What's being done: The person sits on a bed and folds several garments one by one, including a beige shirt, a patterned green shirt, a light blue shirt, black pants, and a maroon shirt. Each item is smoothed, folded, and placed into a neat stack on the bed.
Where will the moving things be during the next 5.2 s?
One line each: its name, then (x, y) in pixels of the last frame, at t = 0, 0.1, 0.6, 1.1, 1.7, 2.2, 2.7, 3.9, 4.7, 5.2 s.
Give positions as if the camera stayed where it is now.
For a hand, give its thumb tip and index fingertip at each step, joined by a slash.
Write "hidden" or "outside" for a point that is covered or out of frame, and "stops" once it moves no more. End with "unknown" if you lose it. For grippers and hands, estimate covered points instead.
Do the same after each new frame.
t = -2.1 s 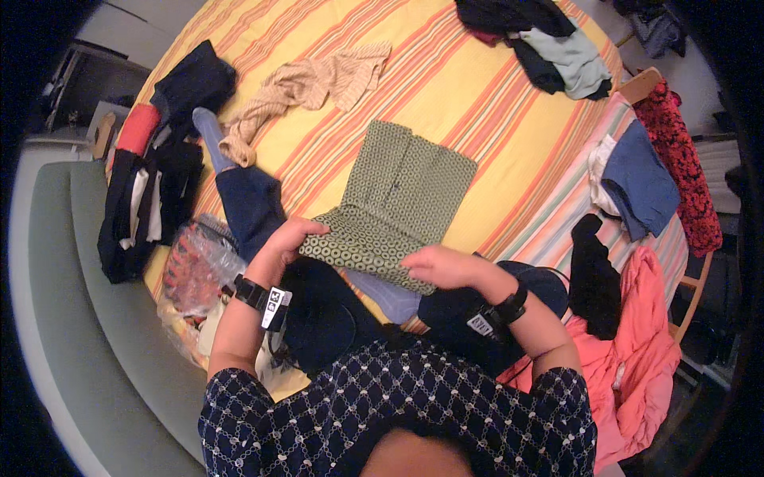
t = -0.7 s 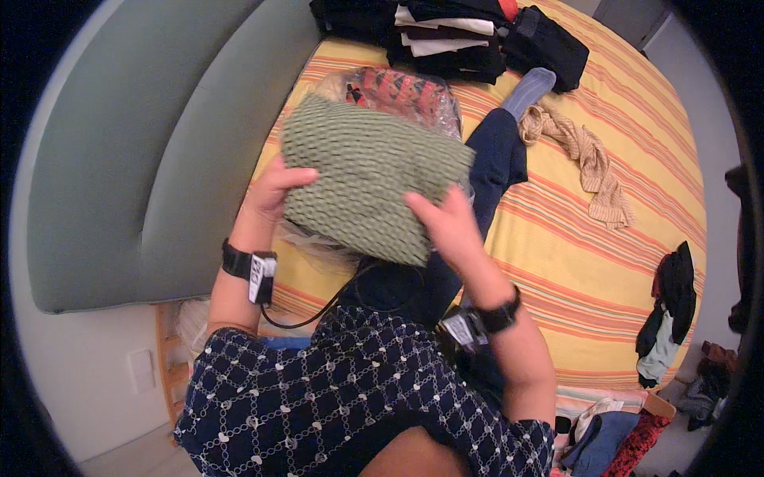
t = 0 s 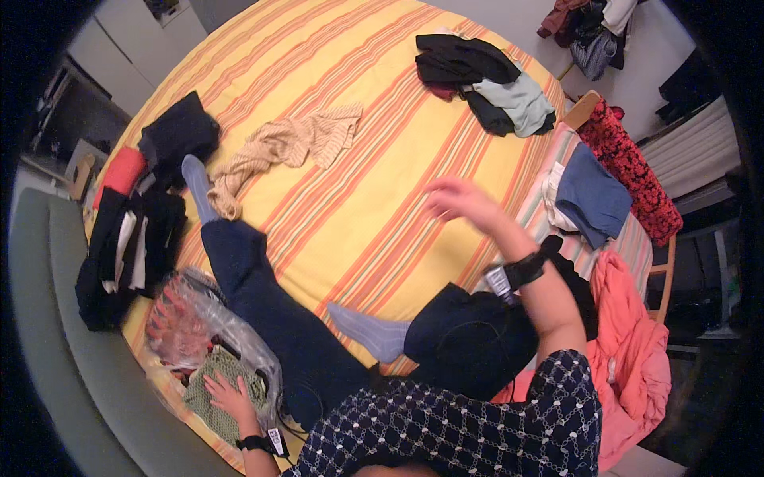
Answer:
green patterned shirt: (224, 394) (227, 391) (230, 410) stops
pale mint-blue blouse: (518, 103) (518, 103) (516, 100) (427, 204) (357, 279) (304, 320) (308, 314) (372, 343) (386, 233) (487, 178)
left hand: (238, 379)/(215, 372) (234, 385)/(211, 375) (198, 344)/(199, 345) (323, 255)/(316, 243) (293, 245)/(293, 238) (183, 288)/(191, 289) (136, 275)/(143, 264) (388, 369)/(406, 340) (232, 168)/(248, 134) (80, 98)/(88, 74)
right hand: (423, 212)/(413, 207) (491, 152)/(488, 150) (518, 130)/(524, 123) (415, 289)/(406, 284) (386, 272)/(389, 264) (373, 339)/(377, 333) (379, 256)/(374, 256) (437, 313)/(429, 299) (628, 129)/(624, 125) (669, 122)/(670, 99)

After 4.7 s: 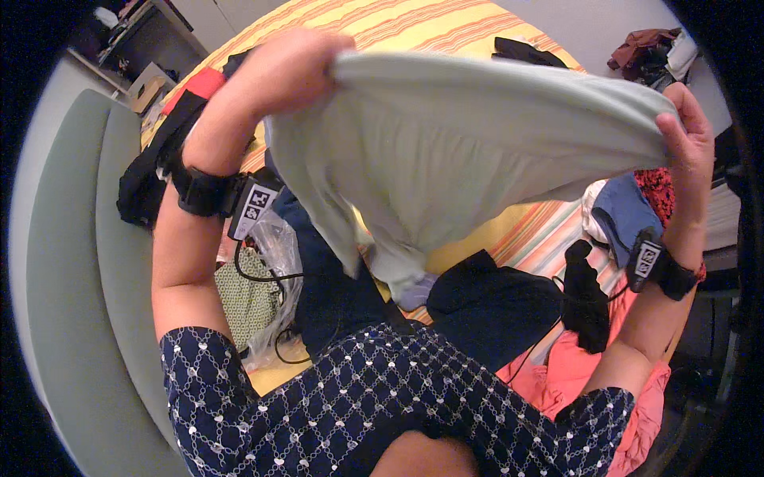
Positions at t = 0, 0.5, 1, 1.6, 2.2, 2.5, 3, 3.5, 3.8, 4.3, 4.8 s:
pale mint-blue blouse: (448, 143) (535, 124) (578, 227) (603, 191) (512, 161) (568, 56) (435, 147) (426, 163) (422, 174) stops
beige striped shirt: (351, 99) (351, 99) (351, 99) (351, 99) (351, 99) (351, 99) (351, 99) (351, 99) (351, 99) (321, 103) (277, 105)
left hand: (329, 71)/(349, 51) outside (437, 304)/(432, 299) (493, 181)/(495, 172) (390, 45)/(391, 39) outside (314, 154)/(322, 152) (293, 177)/(296, 177) (307, 190)/(301, 195) (336, 113)/(330, 90) (236, 97)/(226, 99)
right hand: (653, 107)/(651, 106) (701, 134)/(702, 114) (699, 178)/(689, 157) (723, 229)/(718, 211) (674, 147)/(669, 134) (708, 164)/(716, 147) (510, 241)/(507, 237) (545, 264)/(540, 260) (534, 291)/(529, 284) (495, 205)/(496, 200) (515, 143)/(516, 147)

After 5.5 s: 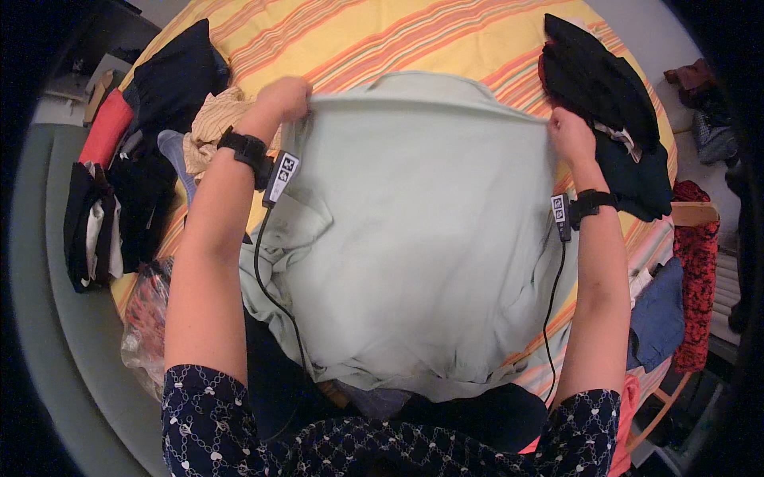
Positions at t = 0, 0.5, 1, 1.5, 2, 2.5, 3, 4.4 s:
pale mint-blue blouse: (418, 233) (428, 232) (416, 248) (407, 269) (413, 252) (405, 298) (390, 283) (410, 262)
left hand: (296, 110)/(301, 103) (357, 157)/(370, 129) (334, 367)/(346, 351) (373, 415)/(380, 404) (306, 299)/(298, 301) (335, 367)/(324, 361) (372, 374)/(367, 364) (383, 352)/(377, 339)
right hand: (553, 124)/(555, 124) (515, 171)/(514, 141) (460, 366)/(455, 352) (398, 421)/(407, 408) (568, 318)/(568, 318) (595, 329)/(593, 315) (468, 243)/(489, 218) (441, 303)/(459, 284)

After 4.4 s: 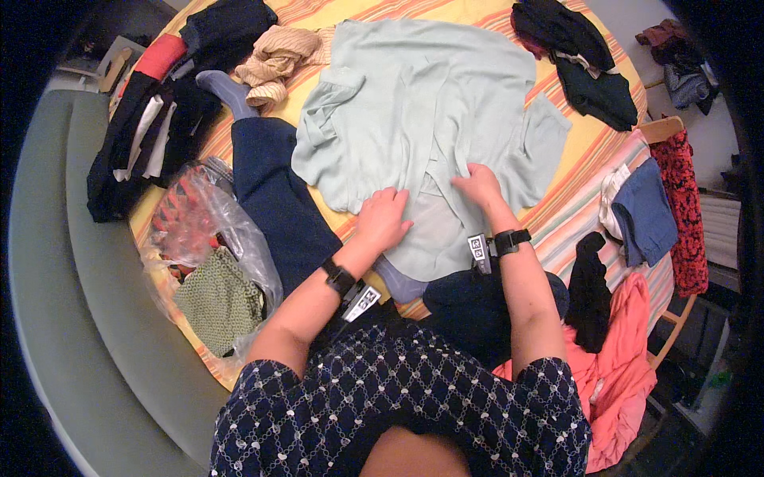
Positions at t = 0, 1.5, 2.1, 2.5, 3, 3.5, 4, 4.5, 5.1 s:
left hand: (408, 221)/(402, 209) (436, 256)/(440, 241) (435, 255)/(445, 241) (345, 149)/(341, 141) (311, 117)/(305, 121) (413, 178)/(407, 170) (365, 196)/(363, 189) (361, 197)/(380, 182) (356, 192)/(366, 187)
right hand: (453, 179)/(466, 170) (540, 169)/(543, 171) (607, 188)/(602, 180) (536, 166)/(539, 164) (477, 214)/(479, 203) (504, 211)/(508, 201) (485, 204)/(482, 184) (479, 231)/(464, 196) (480, 211)/(478, 208)

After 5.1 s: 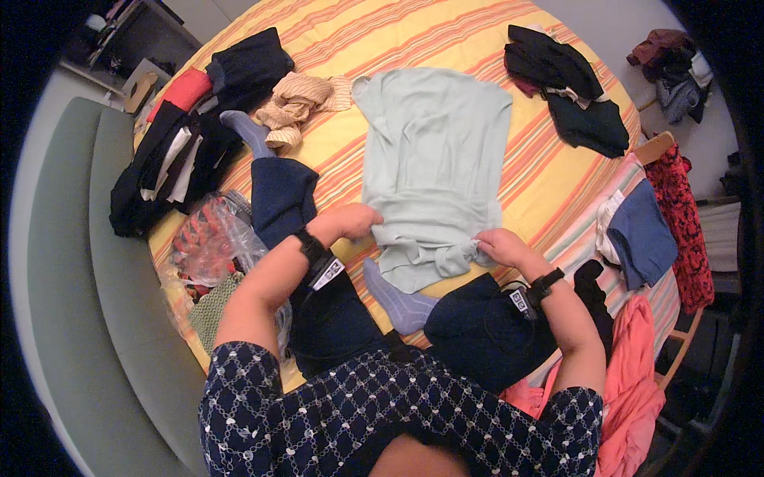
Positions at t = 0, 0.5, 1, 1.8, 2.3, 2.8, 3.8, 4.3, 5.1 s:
pale mint-blue blouse: (432, 173) (427, 220) (427, 181) (430, 174) (431, 176) (425, 197) (394, 197) (405, 264) (274, 339)
left hand: (363, 230)/(373, 226) (354, 273)/(364, 272) (367, 144)/(363, 156) (380, 155)/(368, 124) (371, 198)/(370, 193) (368, 235)/(373, 234) (378, 194)/(384, 186) (381, 236)/(377, 222) (241, 345)/(230, 306)
right hand: (479, 248)/(477, 245) (481, 284)/(478, 293) (497, 170)/(504, 173) (498, 173)/(514, 154) (486, 206)/(489, 200) (480, 204)/(490, 195) (404, 214)/(395, 168) (407, 263)/(401, 241) (281, 349)/(270, 323)

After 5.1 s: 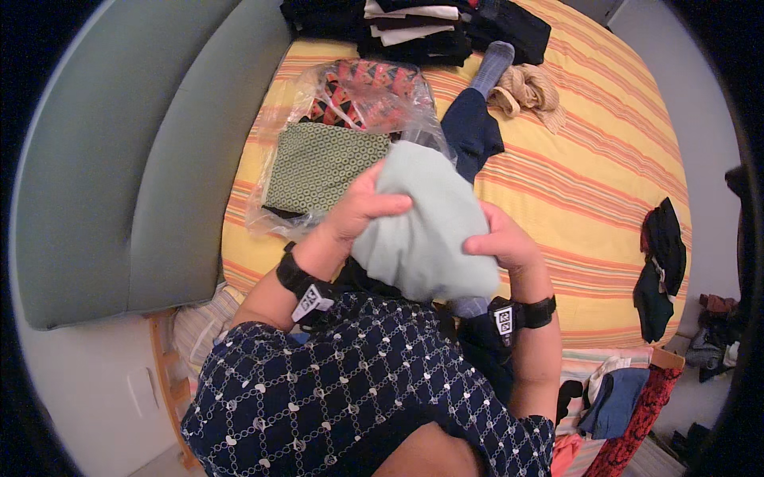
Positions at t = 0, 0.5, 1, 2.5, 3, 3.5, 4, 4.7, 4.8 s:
pale mint-blue blouse: (424, 227) (335, 210) (322, 173) (335, 165) stops
dark green garment: (652, 304) (652, 304) (652, 304) (652, 304) (648, 300) (649, 301) (638, 296) (551, 268) (552, 268)
left hand: (412, 201)/(418, 160) (291, 164)/(310, 150) (286, 149)/(302, 143) (544, 268)/(554, 253) (524, 268)/(541, 257) (526, 268)/(540, 257) (525, 265)/(540, 256) (530, 234)/(526, 240) (533, 242)/(529, 245)
right hand: (466, 244)/(440, 211) (402, 216)/(392, 207) (449, 217)/(440, 213) (721, 314)/(716, 311) (641, 288)/(632, 299) (645, 289)/(638, 289) (623, 294)/(622, 298) (549, 316)/(539, 311) (556, 313)/(549, 307)

